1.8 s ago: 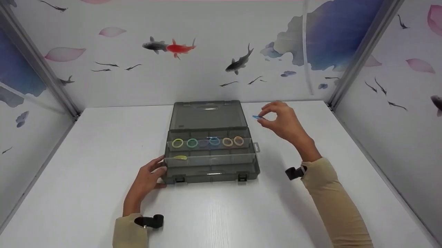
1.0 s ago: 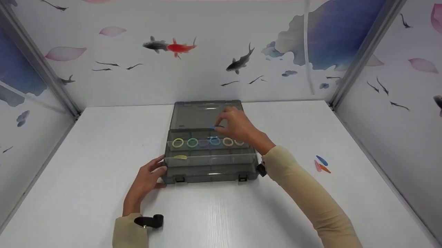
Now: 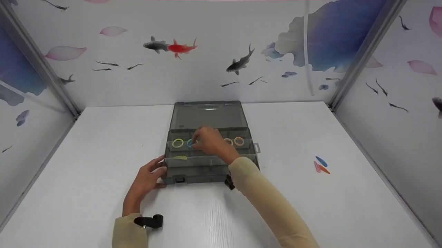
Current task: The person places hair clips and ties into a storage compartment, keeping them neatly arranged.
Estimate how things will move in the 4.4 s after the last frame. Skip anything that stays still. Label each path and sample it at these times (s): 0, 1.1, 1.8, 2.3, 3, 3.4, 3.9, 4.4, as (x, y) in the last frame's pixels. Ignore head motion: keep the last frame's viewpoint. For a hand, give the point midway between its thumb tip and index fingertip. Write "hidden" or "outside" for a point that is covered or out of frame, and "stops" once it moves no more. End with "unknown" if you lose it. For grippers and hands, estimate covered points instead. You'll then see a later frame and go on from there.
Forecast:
blue hair clip: (191, 145) hidden (194, 158) stops
right hand: (196, 146) (197, 155) (203, 143) (228, 139) (278, 135) (308, 132) (326, 143) (328, 153)

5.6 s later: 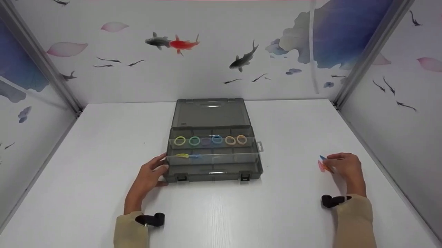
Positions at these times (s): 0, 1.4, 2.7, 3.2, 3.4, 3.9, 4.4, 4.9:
blue hair clip: (324, 158) (324, 156) (290, 124) (258, 119) (246, 120) (227, 122) (213, 133) (206, 143)
right hand: (327, 160) (328, 159) (294, 127) (263, 122) (252, 123) (232, 124) (220, 135) (213, 145)

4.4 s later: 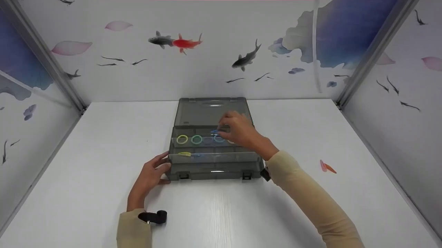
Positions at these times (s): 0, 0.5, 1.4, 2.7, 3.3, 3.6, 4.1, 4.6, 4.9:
blue hair clip: (215, 132) (208, 142) hidden (212, 153) stops
right hand: (222, 134) (215, 144) (215, 152) (229, 140) (263, 138) (280, 137) (315, 136) (329, 153) (330, 163)

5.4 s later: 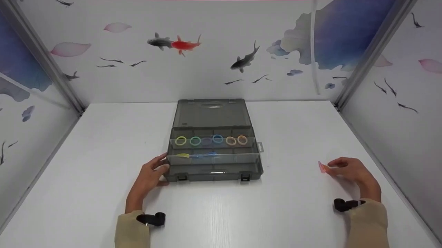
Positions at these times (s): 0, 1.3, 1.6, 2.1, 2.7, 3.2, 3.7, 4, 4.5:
orange hair clip: (327, 168) (326, 155) (321, 146) (306, 137) (268, 120) (241, 126) (230, 131) (225, 136) (222, 144)
right hand: (329, 169) (330, 156) (326, 149) (310, 140) (274, 124) (248, 129) (235, 134) (231, 139) (226, 146)

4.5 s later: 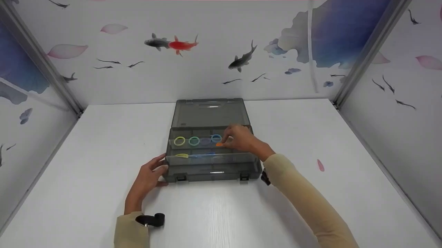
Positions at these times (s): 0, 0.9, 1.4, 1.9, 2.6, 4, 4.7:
right hand: (225, 146) (226, 151) (234, 141) (254, 138) (298, 141) (323, 166) (323, 166)

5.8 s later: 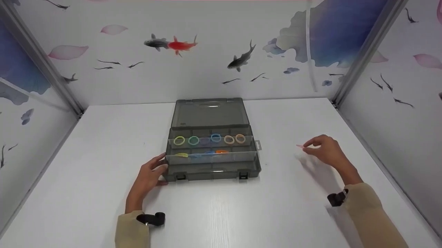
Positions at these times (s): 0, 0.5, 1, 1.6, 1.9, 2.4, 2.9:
pink hair clip: (301, 147) (280, 130) (261, 122) (240, 127) (234, 134) (232, 142) (232, 150)
right hand: (306, 149) (286, 134) (266, 125) (246, 129) (240, 136) (237, 144) (238, 150)

